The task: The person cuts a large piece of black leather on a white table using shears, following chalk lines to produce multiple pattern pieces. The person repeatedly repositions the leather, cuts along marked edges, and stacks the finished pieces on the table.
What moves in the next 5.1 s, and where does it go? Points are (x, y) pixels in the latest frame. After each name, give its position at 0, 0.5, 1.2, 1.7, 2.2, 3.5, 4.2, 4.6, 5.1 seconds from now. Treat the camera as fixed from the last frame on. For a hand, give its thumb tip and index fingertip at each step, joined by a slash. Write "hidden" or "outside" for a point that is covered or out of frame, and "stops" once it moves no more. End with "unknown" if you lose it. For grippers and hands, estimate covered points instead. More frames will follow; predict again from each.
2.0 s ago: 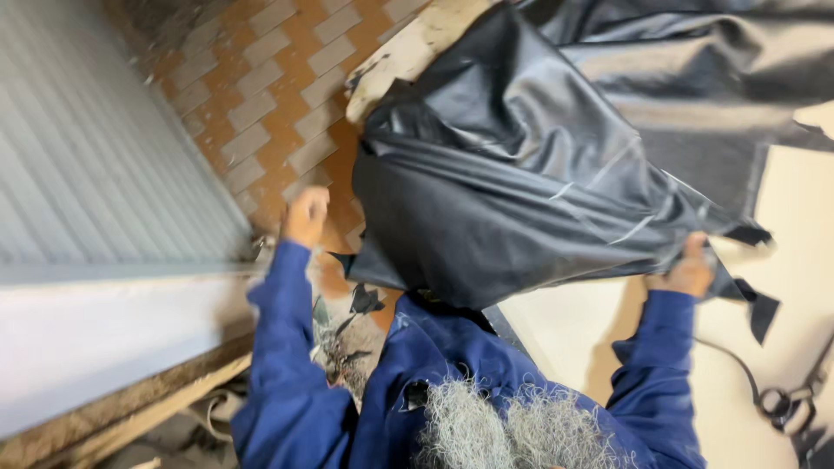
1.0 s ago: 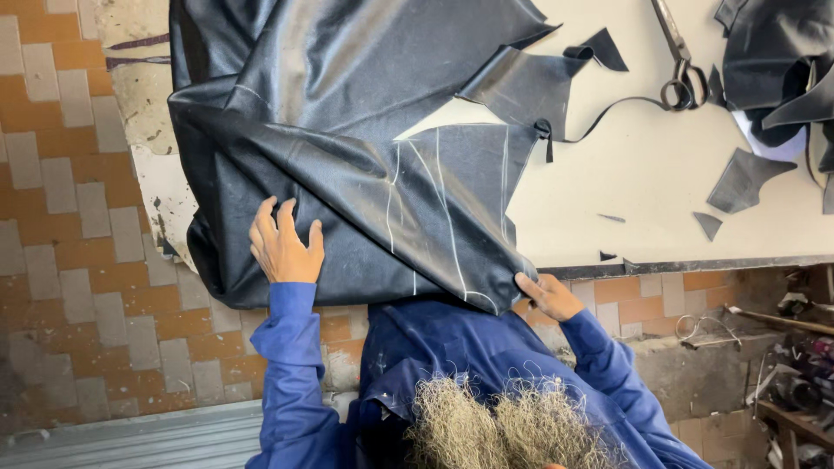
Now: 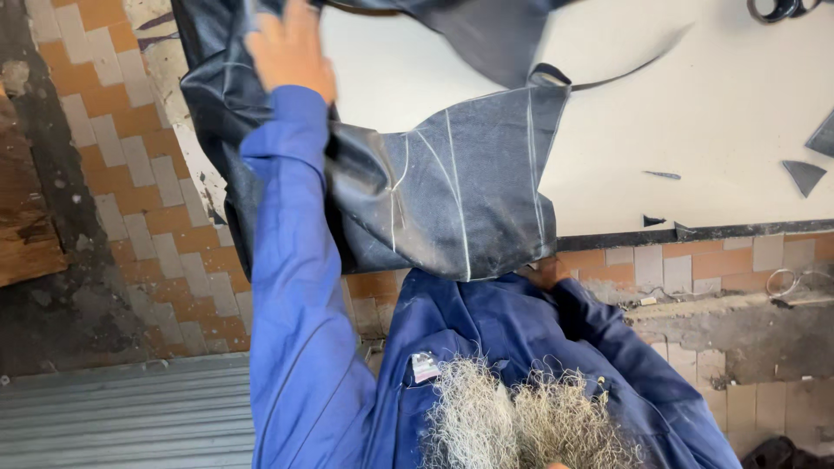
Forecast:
large black leather hide: (345, 163) (279, 84) (301, 109) (302, 54) (317, 63) (388, 157) (444, 164) (442, 156) (453, 171)
metal shears: (782, 7) (782, 7) (782, 7) (782, 7) (782, 7) (782, 7) outside outside (684, 122)
left hand: (331, 55)/outside (433, 68)/(449, 34) (447, 105)/(438, 105) outside outside (636, 246)/(602, 215) (604, 215)/(593, 186) (604, 213)/(598, 187) (614, 214)/(603, 192)
right hand: (500, 266)/(514, 257) (498, 270)/(507, 260) (543, 294)/(540, 282) (601, 171)/(632, 173) (585, 181)/(626, 193) (592, 189)/(614, 197) outside outside (696, 112)/(712, 90)

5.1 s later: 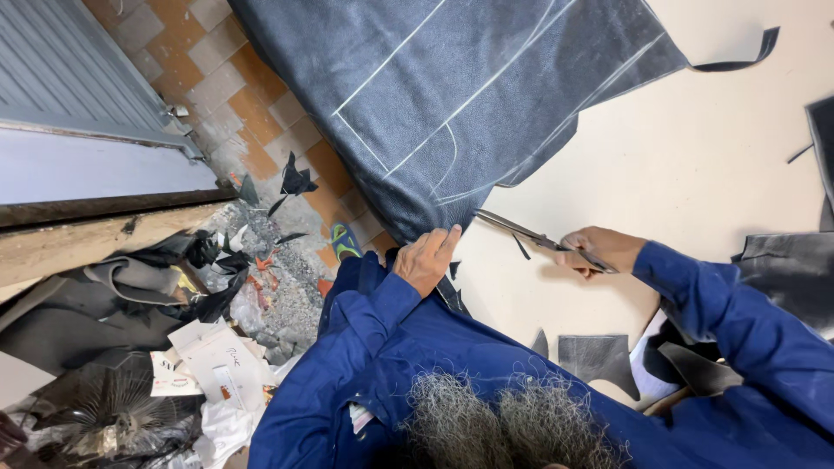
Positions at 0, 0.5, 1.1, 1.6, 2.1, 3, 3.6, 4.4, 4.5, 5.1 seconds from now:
large black leather hide: (410, 78) (413, 85) (406, 83) (397, 75) (384, 68) (372, 70) (363, 64) (348, 67) (348, 67) (343, 58)
metal shears: (541, 241) (513, 220) (466, 217) (449, 222) (448, 211) (406, 150) (431, 176) (384, 203) (383, 204) (352, 179)
left hand: (444, 249)/(457, 226) (446, 247)/(460, 225) (443, 250)/(451, 233) (443, 250)/(451, 233) (442, 251)/(451, 235) (435, 257)/(443, 242) (408, 267)/(416, 258) (397, 272)/(401, 265) stops
right hand: (551, 262)/(572, 268) (527, 253)/(561, 246) (487, 231)/(508, 253) (474, 236)/(491, 262) (474, 224)/(495, 242) (461, 160)/(484, 137) (472, 184)/(499, 174) (421, 212)/(443, 237) (420, 212)/(441, 237) (390, 184)/(420, 210)

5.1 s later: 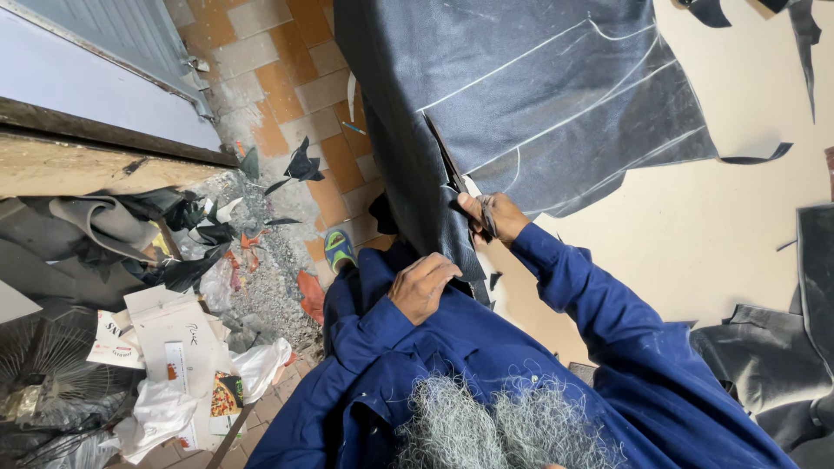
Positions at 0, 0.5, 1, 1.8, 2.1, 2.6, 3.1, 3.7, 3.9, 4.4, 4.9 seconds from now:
large black leather hide: (463, 72) (464, 69) (483, 35) outside outside outside outside outside outside outside outside
metal shears: (456, 180) (457, 174) (490, 247) (386, 184) (381, 162) (396, 121) (389, 132) (427, 111) (428, 110) (464, 85) (503, 65)
left hand: (449, 277)/(456, 270) (448, 274)/(455, 270) (306, 148)/(313, 146) outside outside outside outside outside outside outside outside
right hand: (458, 193)/(474, 224) (451, 181)/(470, 212) (483, 265)/(482, 287) (366, 199)/(355, 219) (361, 160)/(347, 174) (384, 112)/(362, 118) (366, 127)/(341, 143) (409, 104)/(382, 123) (407, 103)/(384, 120) (448, 81)/(417, 104) (490, 59)/(455, 83)

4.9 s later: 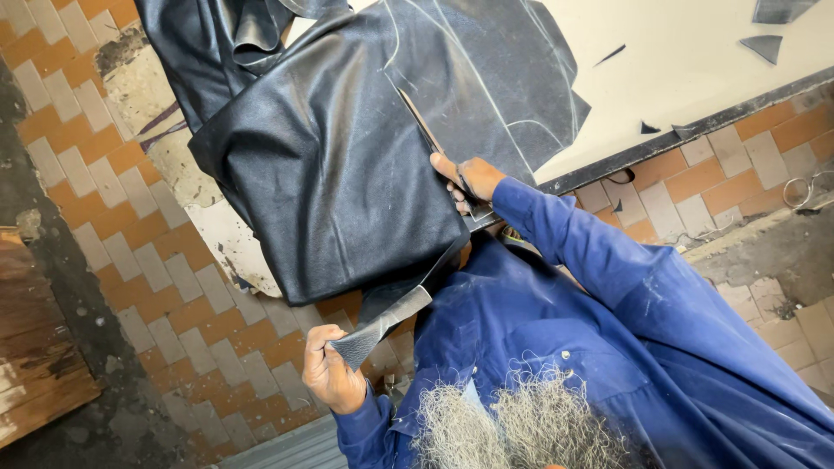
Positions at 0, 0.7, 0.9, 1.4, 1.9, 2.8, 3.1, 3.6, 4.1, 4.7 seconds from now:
large black leather hide: (319, 150) (307, 141) (305, 139) (296, 114) (227, 33) (220, 4) (211, 10) stops
metal shears: (437, 146) (418, 122) (419, 123) (418, 113) (409, 148) (369, 116) (374, 124) (368, 118) (371, 119) (374, 122)
left hand: (331, 341)/(338, 333) (329, 341)/(336, 332) (328, 341)/(335, 331) (225, 366)/(237, 361) (271, 120)/(273, 101) (336, 52)/(349, 43) (336, 56)/(339, 55) (330, 56)/(335, 53) stops
right hand: (433, 160)/(453, 189) (410, 132)/(433, 162) (408, 135)/(431, 164) (409, 127)/(432, 157) (398, 158)/(414, 189) (377, 118)/(357, 141) (382, 126)/(357, 156) (369, 121)/(351, 155) (375, 125)/(352, 156) (375, 130)/(357, 162)

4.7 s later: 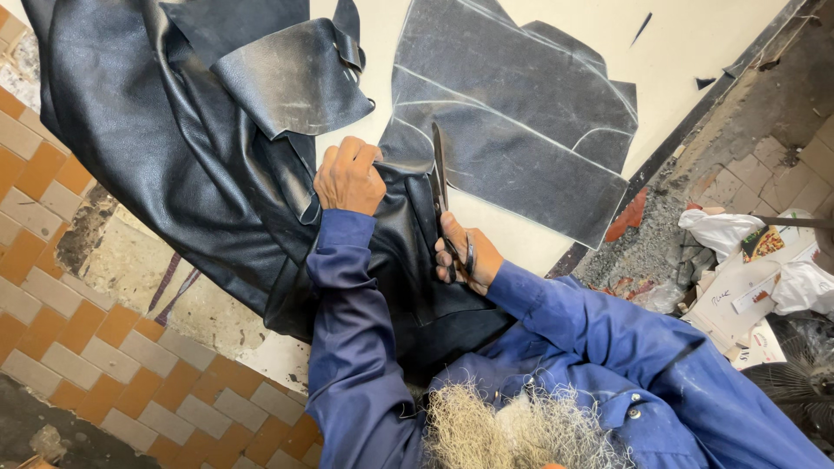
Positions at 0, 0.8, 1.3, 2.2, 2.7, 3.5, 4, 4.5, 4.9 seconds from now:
large black leather hide: (235, 176) (237, 176) (234, 174) (271, 168) (348, 230) stops
metal shears: (440, 202) (473, 186) (457, 158) (485, 140) (698, 141) (686, 108) (687, 183) (660, 197) (648, 196)
chalk-marked leather piece: hidden hidden hidden hidden (538, 83) (537, 68) (515, 91) (532, 99) (535, 101)
left hand: (368, 162)/(376, 160) (365, 163)/(376, 157) (365, 165)/(377, 157) (371, 170)/(383, 153) (460, 150)/(461, 129) (516, 138)/(509, 130) (617, 230)/(602, 206) stops
right hand: (450, 211)/(440, 249) (479, 198)/(500, 226) (470, 166)/(489, 193) (504, 177)/(542, 177) (683, 161)/(691, 185) (694, 137)/(706, 150) (710, 205)/(715, 210) (685, 213)/(692, 224) (669, 215)/(680, 216)

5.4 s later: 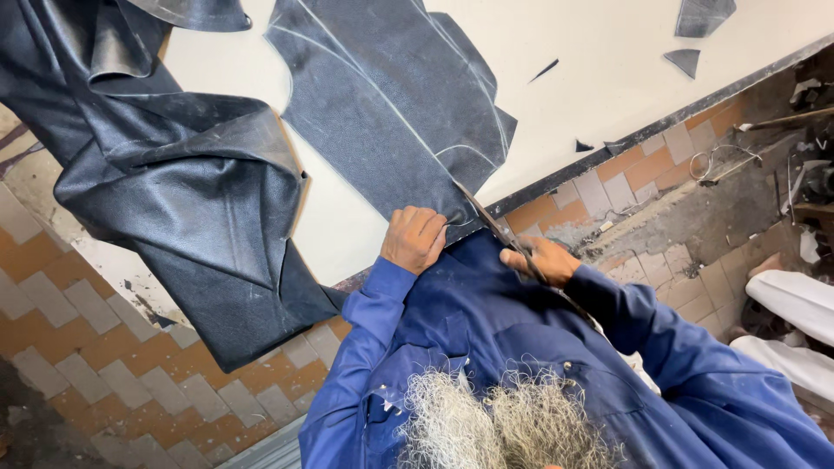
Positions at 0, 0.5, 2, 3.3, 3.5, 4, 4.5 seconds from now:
metal shears: (499, 231) (470, 198) (411, 121) (365, 60) (345, 46) (339, 44) (559, 101)
chalk-marked leather piece: (410, 85) (417, 88) (398, 53) (376, 24) (366, 5) outside (388, 42)
left hand: (445, 230)/(444, 221) (444, 231)/(443, 221) (457, 206)/(443, 206) (456, 202)/(438, 206) (456, 203)/(437, 208) (450, 203)/(437, 204) (373, 171)/(337, 170)
right hand: (499, 251)/(509, 256) (468, 220)/(487, 236) (409, 135)/(443, 162) (372, 89)/(417, 95) (348, 69)/(400, 81) (350, 84)/(391, 66) (552, 132)/(580, 139)

